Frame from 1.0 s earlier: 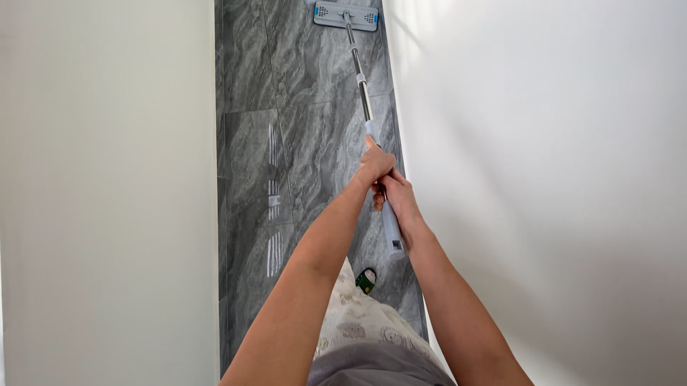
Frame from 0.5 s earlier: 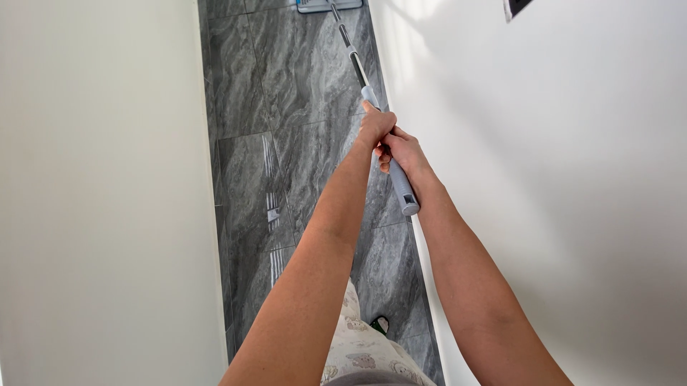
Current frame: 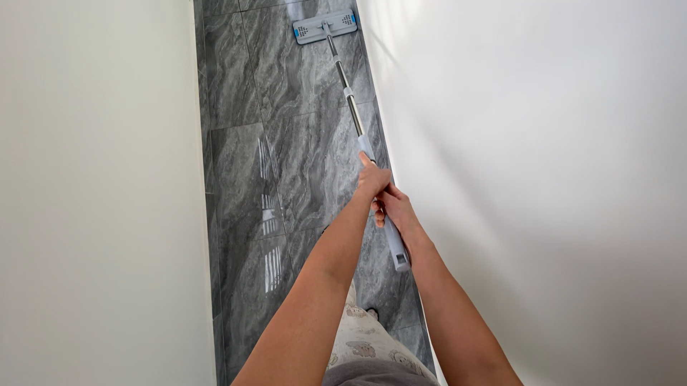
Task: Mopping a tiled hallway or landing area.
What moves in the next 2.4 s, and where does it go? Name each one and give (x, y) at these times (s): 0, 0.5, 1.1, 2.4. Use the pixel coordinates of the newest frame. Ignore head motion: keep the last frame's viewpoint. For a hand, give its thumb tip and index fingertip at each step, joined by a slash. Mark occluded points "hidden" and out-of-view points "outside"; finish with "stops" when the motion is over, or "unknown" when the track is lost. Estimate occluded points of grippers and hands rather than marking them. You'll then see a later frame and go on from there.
flat mop with gray handle: (355, 116) (384, 233) (359, 181) (310, 151)
left hand: (385, 174)/(357, 153) (418, 291)/(382, 263) (391, 238)/(360, 212) (341, 206)/(317, 186)
right hand: (378, 190)/(373, 192) (418, 333)/(409, 328) (385, 265)/(379, 267) (325, 233)/(320, 238)

